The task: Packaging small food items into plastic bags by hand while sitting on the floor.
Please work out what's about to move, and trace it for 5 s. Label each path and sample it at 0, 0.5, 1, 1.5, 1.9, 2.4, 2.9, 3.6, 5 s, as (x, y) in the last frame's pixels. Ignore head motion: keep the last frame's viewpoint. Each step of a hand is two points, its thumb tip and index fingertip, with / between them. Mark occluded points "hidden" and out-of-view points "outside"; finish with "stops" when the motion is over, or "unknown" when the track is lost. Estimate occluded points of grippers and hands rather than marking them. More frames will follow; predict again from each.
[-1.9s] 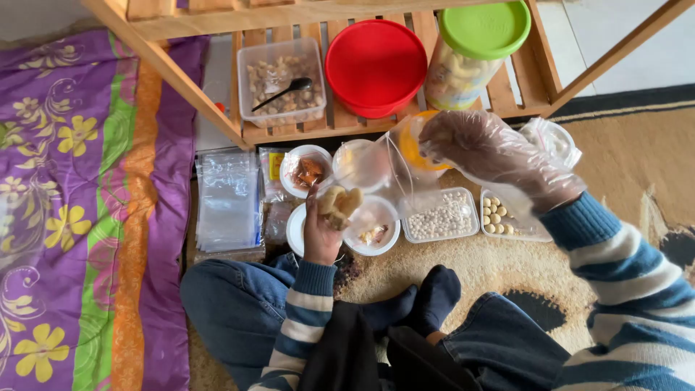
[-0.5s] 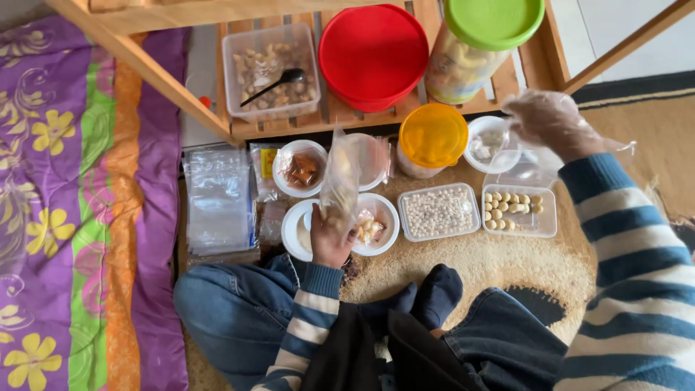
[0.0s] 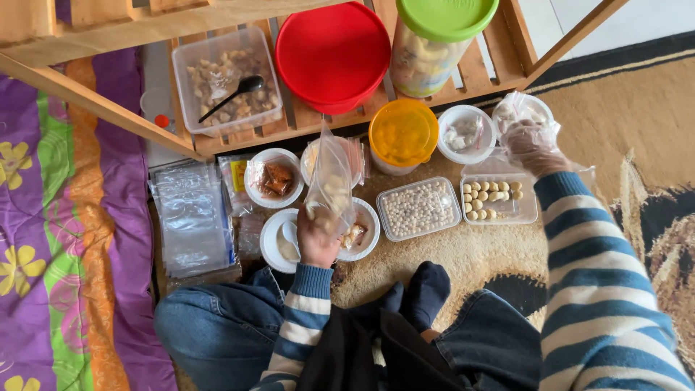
large clear zip bag of pale dumplings: (330, 185) (310, 196) (318, 190) (310, 191) (306, 191) (309, 195) (311, 187) (333, 183) (313, 202)
clear rectangular container lid: (500, 172) (504, 192) (504, 194) (505, 194) (504, 190) (503, 189) (493, 195) stops
left hand: (296, 195)/(315, 207) (282, 207)/(299, 212) (288, 210)/(300, 217) (282, 206)/(300, 204) (280, 208)/(298, 206) (283, 208)/(300, 208) (285, 206)/(301, 196) (297, 193)/(305, 179) (294, 219)/(318, 203)
right hand: (510, 146)/(515, 139) (502, 225)/(506, 213) (501, 233)/(477, 173) (496, 230)/(475, 173) (506, 223)/(472, 176) (491, 220)/(469, 171) (490, 135)/(498, 144) (469, 122)/(477, 118) (492, 97)/(490, 99)

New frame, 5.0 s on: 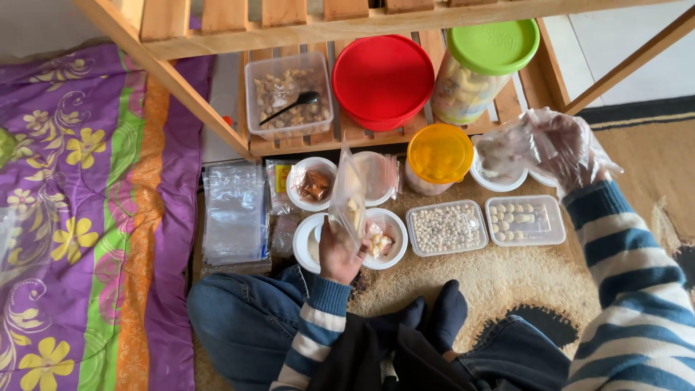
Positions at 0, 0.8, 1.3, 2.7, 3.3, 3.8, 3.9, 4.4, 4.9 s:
large clear zip bag of pale dumplings: (349, 204) (342, 264) (335, 254) (305, 227) (334, 243) (378, 257) (365, 261) (363, 270) (381, 273)
small zip bag of white pieces: (505, 150) (399, 176) (368, 176) (356, 169) (377, 172) (401, 168) (394, 168) (389, 173) (387, 183)
left hand: (331, 216)/(353, 206) (340, 208)/(369, 192) (316, 211)/(355, 188) (324, 210)/(342, 182) (339, 216)/(372, 186) (351, 209)/(395, 196) (347, 215)/(385, 201) (338, 216)/(379, 200) (345, 221)/(386, 204)
right hand: (524, 124)/(522, 126) (411, 140)/(400, 137) (373, 139)/(363, 137) (413, 176)/(410, 170) (563, 191)/(589, 137) (398, 168)/(396, 151) (394, 167)/(393, 157) (393, 171)/(389, 160) (395, 189)/(387, 188)

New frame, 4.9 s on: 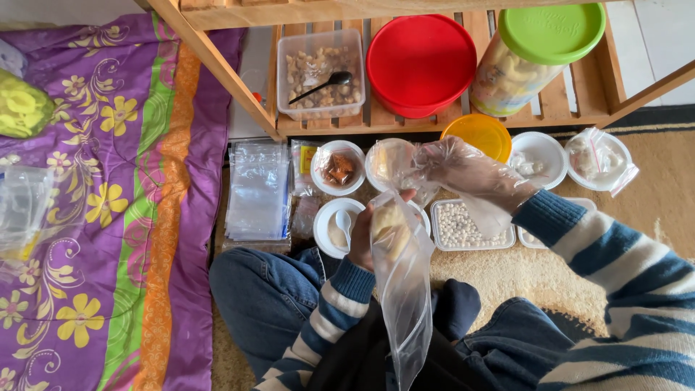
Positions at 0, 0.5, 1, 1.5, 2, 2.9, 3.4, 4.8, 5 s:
large clear zip bag of pale dumplings: (400, 263) (382, 263) (362, 263) (385, 264) (381, 264) (388, 267) (381, 264) (373, 230) (389, 219)
small zip bag of white pieces: (415, 172) (416, 173) (414, 164) (413, 164) (413, 164) (422, 162) (416, 157) (411, 178) (418, 176)
left hand: (368, 207)/(411, 193) (369, 204)/(403, 191) (354, 210)/(398, 189) (364, 204)/(408, 189) (364, 205)/(412, 191) (365, 209)/(415, 193) (361, 207)/(410, 193) (356, 200)/(402, 181) (363, 200)/(395, 194)
right hand: (423, 179)/(415, 177) (415, 173)/(417, 183) (429, 169)/(433, 162) (388, 209)/(394, 196) (402, 207)/(401, 189) (431, 171)/(432, 169) (442, 143)/(443, 143) (406, 179)/(408, 163) (422, 159)/(427, 154)

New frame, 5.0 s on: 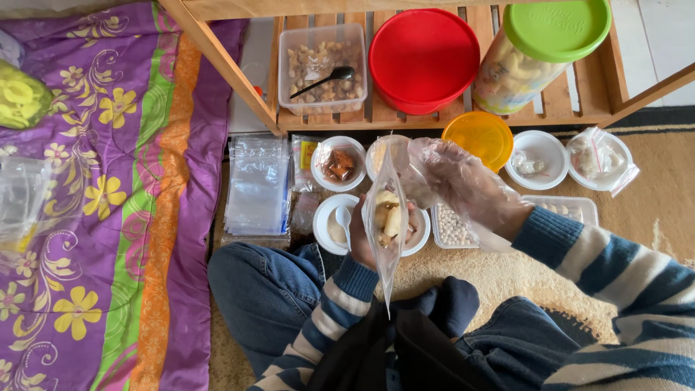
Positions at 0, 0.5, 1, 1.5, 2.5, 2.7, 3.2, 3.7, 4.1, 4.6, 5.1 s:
large clear zip bag of pale dumplings: (388, 217) (362, 227) (357, 206) (330, 203) (311, 200) (331, 197) (389, 192) (382, 175) (373, 170) (389, 168) (415, 186)
small zip bag of white pieces: (418, 174) (411, 175) (406, 186) (405, 193) (413, 196) (409, 184) (485, 89) (481, 92) (449, 122) (475, 142) (478, 189)
left hand: (362, 197)/(395, 192) (366, 213)/(387, 198) (363, 197)/(386, 194) (352, 196)/(379, 164) (348, 196)/(374, 168) (355, 199)/(379, 172) (346, 199)/(359, 216) (318, 207)/(318, 182) (310, 208)/(300, 185) (322, 193)/(315, 166) (344, 189)/(346, 160)
right hand: (423, 156)/(428, 152) (419, 164)/(420, 162) (400, 178)/(392, 174) (406, 181)/(405, 178) (402, 221)/(393, 178) (400, 208)/(399, 174) (485, 107)/(473, 56) (467, 117)/(439, 112) (448, 136)/(437, 129) (485, 146)/(455, 133) (551, 166)/(476, 169)

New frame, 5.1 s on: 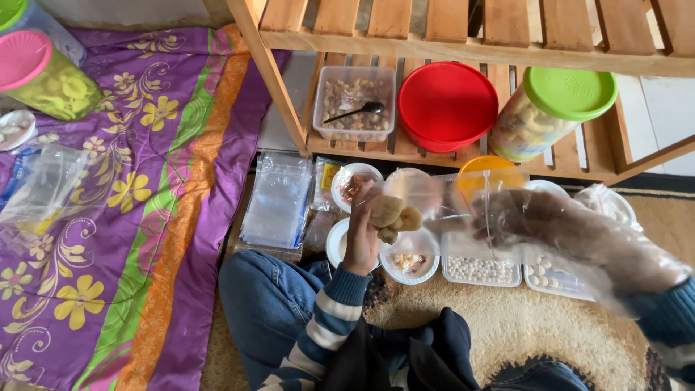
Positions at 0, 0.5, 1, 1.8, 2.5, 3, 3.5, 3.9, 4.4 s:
large clear zip bag of pale dumplings: (434, 212) (451, 240) (449, 242) (437, 232) (412, 212) (404, 215) (328, 214) (319, 219) (319, 212)
small zip bag of white pieces: (494, 217) (467, 241) (449, 240) (419, 236) (396, 217) (392, 224) (311, 219) stops
left hand: (366, 208)/(369, 183) (390, 225)/(391, 194) (413, 251)/(393, 199) (387, 237)/(375, 190) (374, 207)/(374, 201) (375, 217)/(374, 201) (296, 216)/(294, 210) stops
right hand: (561, 204)/(494, 199) (484, 233)/(456, 231) (466, 253)/(455, 252) (467, 233)/(445, 224) (431, 223)/(411, 201) (418, 234)/(395, 222) (440, 216)/(426, 209) (422, 262)/(399, 251) (410, 264)/(402, 253)

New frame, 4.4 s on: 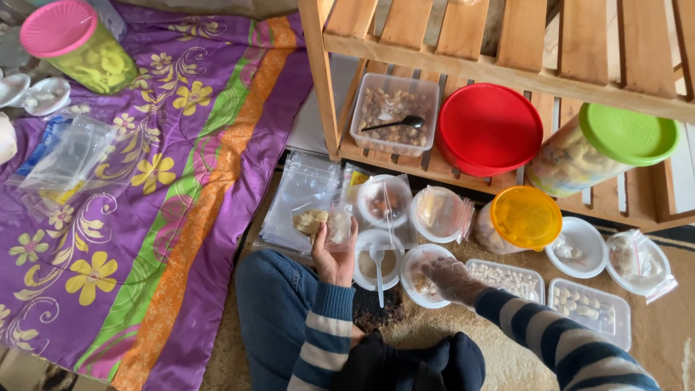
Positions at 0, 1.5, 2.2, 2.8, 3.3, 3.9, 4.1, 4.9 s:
large clear zip bag of pale dumplings: (350, 220) (397, 231) (394, 228) (401, 233) (402, 237) (409, 240) (409, 239) (416, 238)
small zip bag of white pieces: (339, 226) (384, 242) (378, 236) (388, 242) (389, 245) (396, 248) (394, 247) (404, 247)
small zip bag of yellowish pieces: (426, 278) (571, 248) (562, 208) (524, 257) (535, 294) (516, 279) (509, 282) (509, 277)
left hand: (324, 220)/(322, 216) (369, 240)/(368, 223) (361, 229)/(365, 219) (371, 235)/(374, 223) (374, 238)/(375, 226) (377, 238)/(377, 229) (376, 239)/(376, 230) (386, 242)/(385, 224)
right hand: (428, 282)/(421, 270) (554, 231)/(538, 234) (528, 198)/(551, 174) (511, 227)/(509, 215) (502, 245)/(507, 250) (492, 241)/(493, 229) (486, 262)/(484, 240) (502, 269)/(485, 224)

